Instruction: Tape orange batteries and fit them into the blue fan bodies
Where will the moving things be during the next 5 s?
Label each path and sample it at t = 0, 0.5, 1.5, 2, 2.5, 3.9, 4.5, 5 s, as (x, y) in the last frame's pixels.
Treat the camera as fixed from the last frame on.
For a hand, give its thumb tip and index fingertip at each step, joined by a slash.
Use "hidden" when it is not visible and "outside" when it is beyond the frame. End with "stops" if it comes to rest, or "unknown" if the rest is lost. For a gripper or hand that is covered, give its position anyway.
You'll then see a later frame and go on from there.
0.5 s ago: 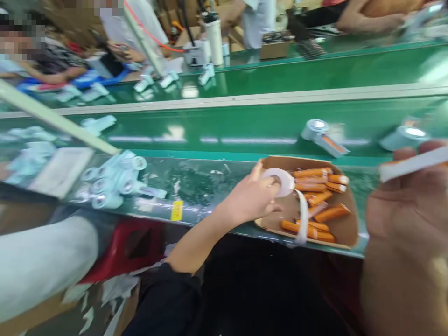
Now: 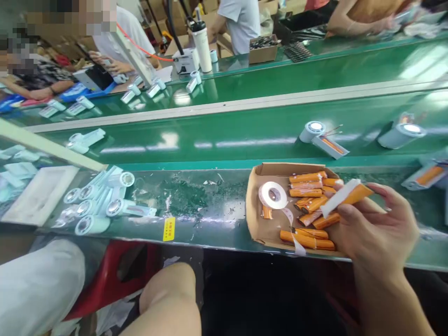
orange battery: (348, 197) (338, 194) (338, 207) (331, 206) (368, 203) (264, 136) (275, 138) (269, 142)
light blue fan body: (127, 208) (127, 208) (127, 208) (127, 208) (138, 201) (258, 141) (264, 142) (264, 142)
right hand: (325, 196)/(354, 181) (316, 205)/(339, 183) (314, 215)/(339, 181) (330, 211)/(333, 186) (361, 208)/(367, 178) (266, 143)/(258, 139) (274, 146)/(268, 139) (264, 146)/(264, 144)

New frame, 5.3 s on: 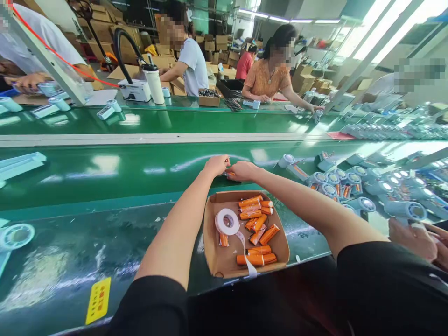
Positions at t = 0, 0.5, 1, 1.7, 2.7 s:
white tape roll: (227, 221) (225, 227) (211, 228) (195, 253) (210, 258)
orange battery: (230, 172) (239, 174) (257, 179) stops
orange battery: hidden hidden hidden (218, 228) (233, 244)
light blue fan body: (225, 172) (232, 174) (250, 178) stops
left hand: (229, 168)/(225, 165) (237, 216)/(236, 212) (212, 245)/(218, 238) (190, 270)/(202, 264) (200, 272)/(213, 267)
right hand: (223, 179)/(225, 174) (232, 176)/(236, 175) (235, 258)/(240, 256) (219, 239)/(216, 224) (234, 260)/(218, 238)

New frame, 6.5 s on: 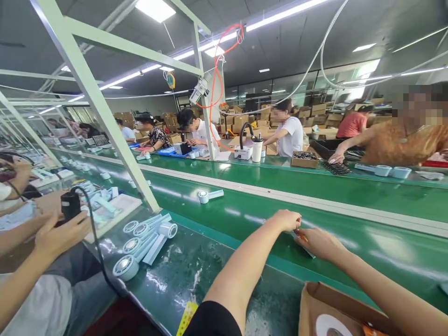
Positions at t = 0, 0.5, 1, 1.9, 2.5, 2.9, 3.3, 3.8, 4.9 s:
white tape roll: (333, 328) (333, 328) (333, 328) outside (295, 326) outside outside outside outside
orange battery: (302, 236) (312, 239) (328, 244) (441, 292) stops
light blue fan body: (299, 239) (308, 244) (320, 242) (421, 273) stops
left hand: (303, 230)/(299, 227) (307, 233)/(304, 229) (317, 233)/(319, 231) outside outside outside outside outside outside
right hand: (298, 238)/(297, 240) (303, 238)/(307, 245) (317, 230)/(325, 238) outside outside outside outside outside outside

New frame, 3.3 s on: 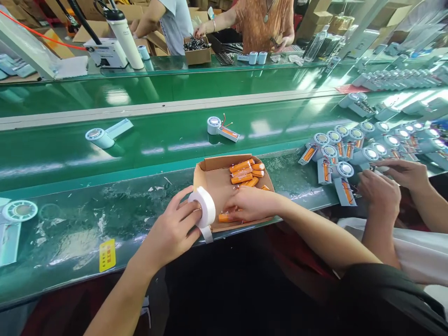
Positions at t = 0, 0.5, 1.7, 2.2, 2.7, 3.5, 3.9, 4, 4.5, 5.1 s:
white tape roll: (202, 206) (204, 211) (217, 189) (219, 196) (219, 196) (219, 196) (222, 194) (223, 192) (210, 188) (213, 191)
orange battery: (227, 217) (231, 191) (278, 153) (261, 177) (202, 136) (196, 149) (206, 146) stops
light blue fan body: (108, 134) (108, 134) (108, 134) (160, 144) (182, 148) (188, 145) (197, 142) stops
left hand: (199, 218)/(202, 224) (197, 217)/(206, 216) (220, 204)/(222, 196) unknown
right hand: (227, 218)/(225, 219) (229, 199)/(223, 195) (279, 157)/(299, 135) (259, 181)/(279, 185) (197, 138)/(195, 127) (191, 157)/(193, 152) (220, 177)/(236, 186) (223, 203)/(243, 209) (243, 231)/(239, 234) (243, 179)/(239, 178)

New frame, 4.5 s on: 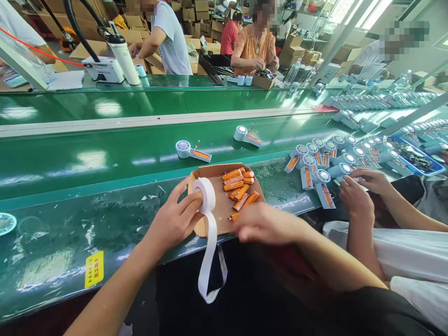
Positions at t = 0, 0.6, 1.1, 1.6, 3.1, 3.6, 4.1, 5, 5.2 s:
white tape roll: (204, 194) (207, 197) (204, 199) (206, 199) (217, 197) (211, 198) stops
orange battery: hidden hidden (232, 198) (230, 199) (300, 150) (281, 171) (267, 186) (216, 129) (204, 136)
light blue fan body: (4, 224) (4, 224) (4, 224) (4, 224) (4, 224) outside (105, 178) (193, 152) (200, 154)
left hand: (198, 208)/(207, 202) (202, 213)/(214, 200) (201, 212)/(213, 198) (199, 213)/(211, 200) (228, 210)/(229, 204) outside (101, 180)/(91, 171) (190, 158)/(193, 162) (196, 160)/(197, 160)
right hand: (236, 234)/(233, 238) (235, 186)/(231, 185) (228, 212)/(219, 200) (226, 197)/(223, 197) (294, 149)/(297, 154) unknown

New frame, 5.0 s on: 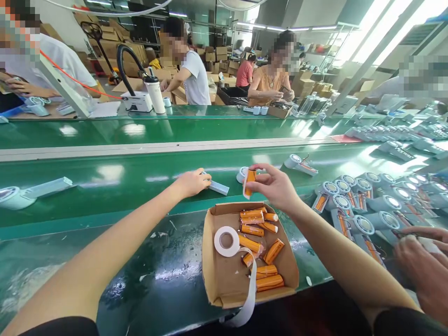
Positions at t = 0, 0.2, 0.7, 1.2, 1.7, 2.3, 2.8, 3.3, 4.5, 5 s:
white tape roll: (227, 241) (227, 241) (227, 241) (227, 241) (233, 239) (220, 254) (226, 259) (234, 239) (223, 240) (222, 242)
orange battery: (249, 182) (229, 177) (225, 181) (231, 184) (261, 190) stops
orange battery: hidden hidden hidden hidden hidden (242, 238) (253, 256) (276, 235) hidden hidden
light blue fan body: (211, 184) (217, 187) (219, 186) (224, 186) (252, 187) stops
light blue fan body: (29, 193) (29, 193) (29, 193) (29, 193) (29, 193) (29, 193) (29, 193) (29, 193) (29, 193) (118, 188)
left hand: (205, 187)/(208, 191) (211, 189)/(212, 190) (217, 177)/(218, 179) (223, 170)/(224, 171) (229, 255)/(228, 251) (211, 268)/(224, 260) (211, 272)/(230, 268) (256, 271)/(250, 244) (226, 248)/(226, 233) unknown
right hand: (245, 184)/(246, 171) (225, 181)/(223, 171) (226, 189)/(222, 183) (227, 188)/(228, 184) (250, 275)/(268, 296) (245, 244)/(242, 234) (253, 278)/(251, 249) (272, 246)/(265, 222) unknown

